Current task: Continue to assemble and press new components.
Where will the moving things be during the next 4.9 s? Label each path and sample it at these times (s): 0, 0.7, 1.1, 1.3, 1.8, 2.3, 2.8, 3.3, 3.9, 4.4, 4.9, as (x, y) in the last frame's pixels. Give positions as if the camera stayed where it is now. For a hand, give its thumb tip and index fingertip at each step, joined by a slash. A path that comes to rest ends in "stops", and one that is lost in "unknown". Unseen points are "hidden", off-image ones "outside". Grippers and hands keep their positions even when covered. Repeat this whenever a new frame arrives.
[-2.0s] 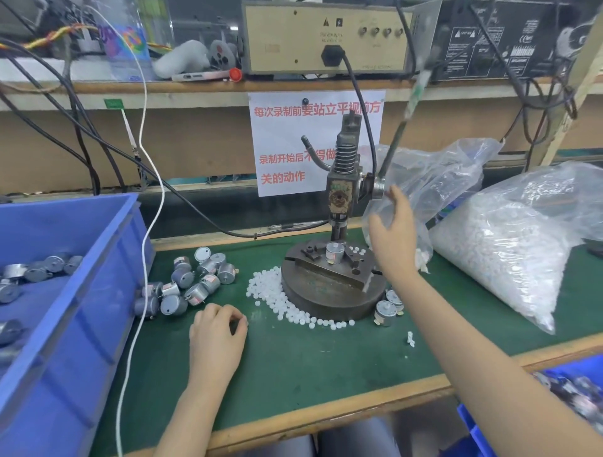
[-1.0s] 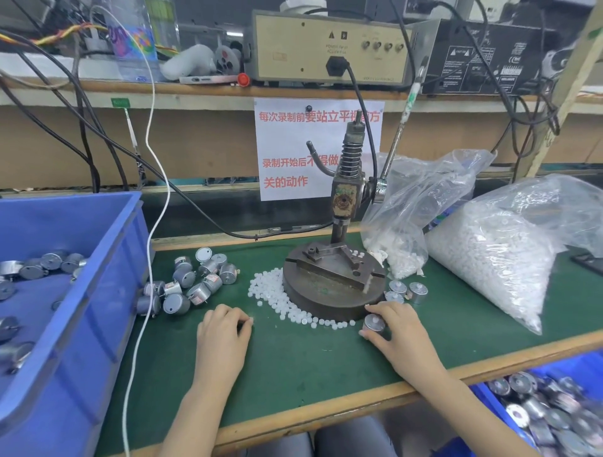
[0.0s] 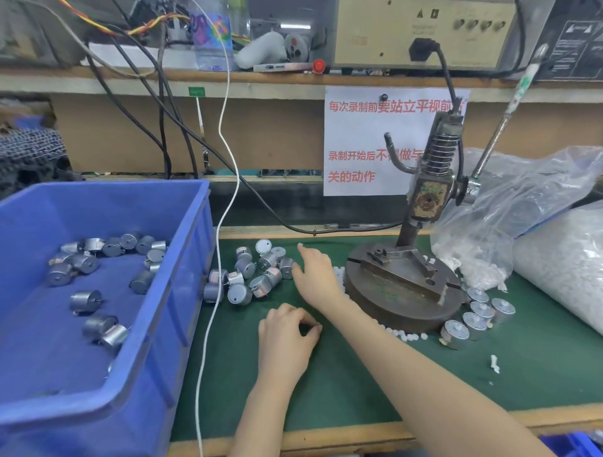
small silver motor: (287, 268) (293, 272) (336, 294) (345, 303) (365, 292) (360, 295) (348, 302) (328, 321) (325, 319) (324, 321) (322, 330)
left hand: (319, 317)/(314, 321) (300, 304)/(308, 326) (300, 304)/(307, 323) (308, 314)/(312, 323) (362, 328)/(359, 299) (321, 329)/(326, 323) (323, 330)/(318, 336) (316, 337)/(317, 329) (321, 328)/(319, 329) (318, 337)/(317, 338) (309, 333)/(309, 329)
right hand: (296, 260)/(299, 241) (284, 270)/(291, 253) (330, 289)/(321, 274) (350, 295)/(339, 282) (376, 286)/(362, 270) (369, 289)/(355, 274) (354, 293)/(341, 282) (329, 307)/(317, 297) (324, 308)/(315, 291) (325, 310)/(316, 292) (320, 314)/(312, 294)

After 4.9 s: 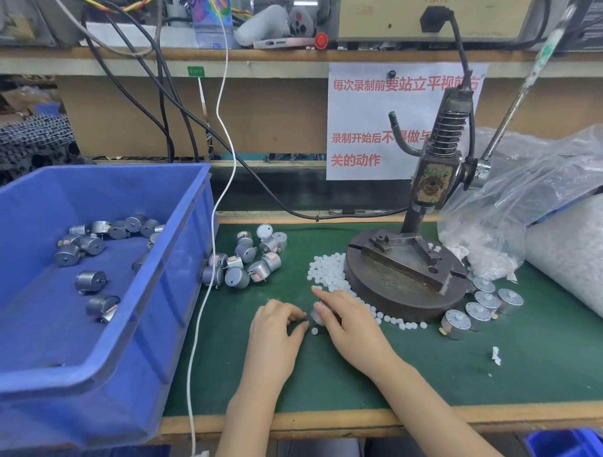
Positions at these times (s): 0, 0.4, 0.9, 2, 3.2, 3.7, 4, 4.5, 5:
metal press lever: (528, 87) (528, 87) (528, 87) (528, 87) (528, 87) (570, 102) (558, 124) (527, 86) (527, 86)
small silver motor: (318, 316) (315, 322) hidden (348, 295) (415, 246) (415, 246) (415, 246) (414, 243) (429, 323)
left hand: (306, 319)/(306, 315) (293, 313)/(296, 315) (254, 297)/(254, 296) (325, 315)/(324, 306) (323, 314)/(319, 310) (324, 316)/(323, 311) (324, 317)/(319, 316) (323, 311)/(316, 313) (320, 310)/(314, 313)
right hand: (316, 300)/(310, 280) (311, 306)/(303, 286) (305, 315)/(297, 283) (329, 301)/(340, 285) (448, 201)/(469, 180) (492, 137)/(506, 143) (486, 150)/(500, 152) (397, 246)/(407, 228) (409, 329)/(413, 310)

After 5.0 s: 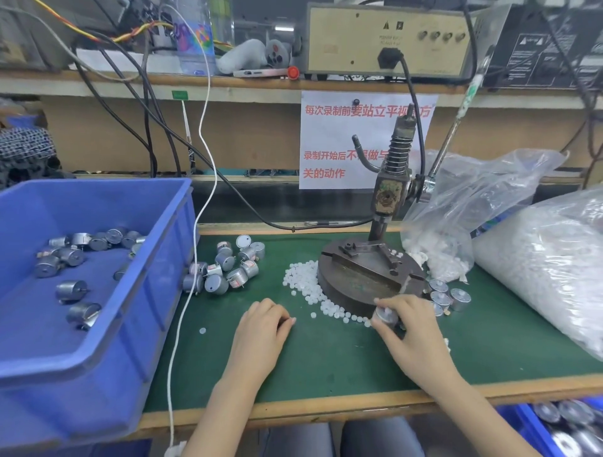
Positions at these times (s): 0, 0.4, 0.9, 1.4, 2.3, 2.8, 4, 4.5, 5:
small silver motor: (385, 317) (391, 323) (397, 330) stops
small silver motor: (237, 277) (237, 277) (240, 281) (243, 286) (291, 306) (283, 314) (311, 294) (369, 270) (381, 255)
left hand: (293, 311)/(288, 314) (290, 308)/(287, 312) (277, 313)/(273, 307) (289, 317)/(285, 319) (272, 304)/(276, 310) (267, 304)/(274, 309) (281, 318)/(282, 318) (314, 337)/(317, 317) (310, 334)/(314, 322)
right hand: (372, 325)/(375, 308) (364, 331)/(364, 309) (236, 272)/(228, 250) (239, 291)/(243, 272) (289, 303)/(287, 279) (278, 310)/(278, 280) (296, 296)/(307, 283) (355, 264)/(367, 259) (374, 255)/(383, 240)

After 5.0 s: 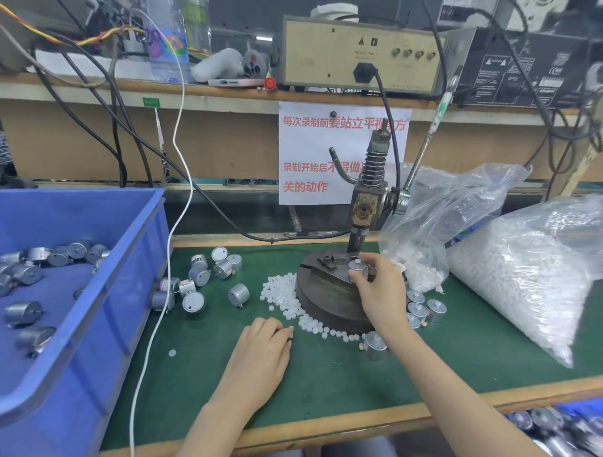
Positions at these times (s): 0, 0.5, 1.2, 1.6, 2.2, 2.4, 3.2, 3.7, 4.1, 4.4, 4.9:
metal press lever: (432, 129) (432, 129) (448, 154) (444, 169) (432, 132) stops
small silver motor: (358, 269) (353, 262) (352, 264) (352, 264) (351, 264) (354, 278) (380, 343) (387, 334) (411, 355) stops
small silver motor: (238, 295) (238, 295) (238, 295) (238, 295) (238, 295) (238, 295) (238, 295) (238, 295) (238, 295) (237, 297) (269, 296)
left hand: (287, 352)/(291, 339) (290, 358)/(286, 354) (291, 334)/(283, 340) (290, 332)/(281, 341) (290, 337)/(284, 343) (290, 337)/(283, 344) (292, 339)/(284, 342) (291, 337)/(285, 338) (286, 332)/(283, 334) (281, 333)/(279, 337) (273, 327)/(276, 332)
right hand: (352, 268)/(360, 252) (346, 263)/(355, 252) (397, 182)/(399, 183) (398, 187)/(400, 190) (345, 261)/(350, 251) (344, 278)/(350, 265) (381, 360)/(374, 336) (385, 347)/(377, 326) (272, 293)/(256, 270) (251, 298)/(228, 282) (257, 299)/(265, 287)

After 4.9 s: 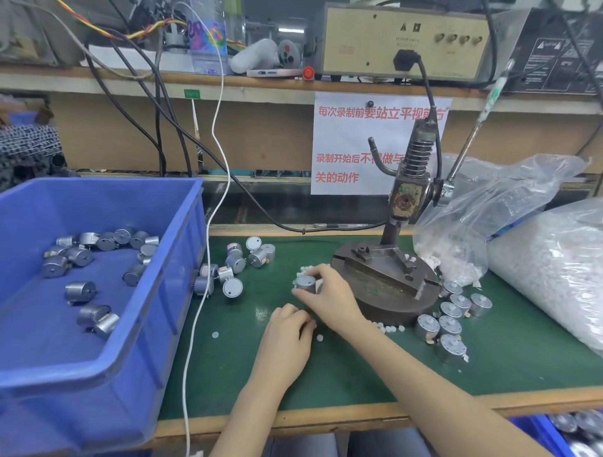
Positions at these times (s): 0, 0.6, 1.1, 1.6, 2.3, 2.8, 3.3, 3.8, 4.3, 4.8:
metal press lever: (480, 122) (480, 122) (480, 122) (480, 122) (480, 122) (480, 122) (480, 122) (480, 122) (481, 118) (496, 157)
small silver motor: (306, 285) (329, 324) (319, 326) (315, 326) (345, 316) (348, 303) (393, 258) stops
left hand: (310, 315)/(312, 320) (296, 307)/(300, 315) (291, 305)/(297, 314) (271, 305)/(283, 310) (271, 305)/(283, 313) (272, 308)/(281, 313) (274, 308)/(284, 315) stops
right hand: (294, 287)/(301, 276) (321, 316)/(317, 303) (313, 323)/(307, 294) (309, 324)/(301, 294) (325, 318)/(337, 295) (334, 309)/(336, 279) (383, 254)/(387, 244) (383, 250)/(407, 229) (442, 154)/(457, 144) (442, 177)/(454, 178)

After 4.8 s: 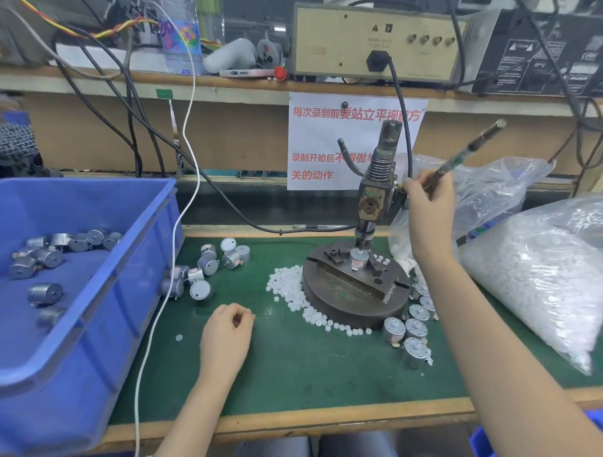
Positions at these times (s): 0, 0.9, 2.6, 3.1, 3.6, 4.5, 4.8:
metal press lever: (457, 160) (445, 123) stops
small silver motor: (359, 258) (359, 285) (378, 338) stops
small silver motor: (201, 290) (201, 290) (201, 285) (298, 296) (282, 328) (278, 323) (281, 329)
left hand: (244, 310)/(250, 318) (314, 348)/(316, 304) unknown
right hand: (405, 179)/(415, 181) (344, 288)/(357, 273) (204, 288)/(209, 271) (295, 285)/(288, 286) (282, 319)/(275, 293) (263, 330)/(255, 302) (272, 320)/(269, 298)

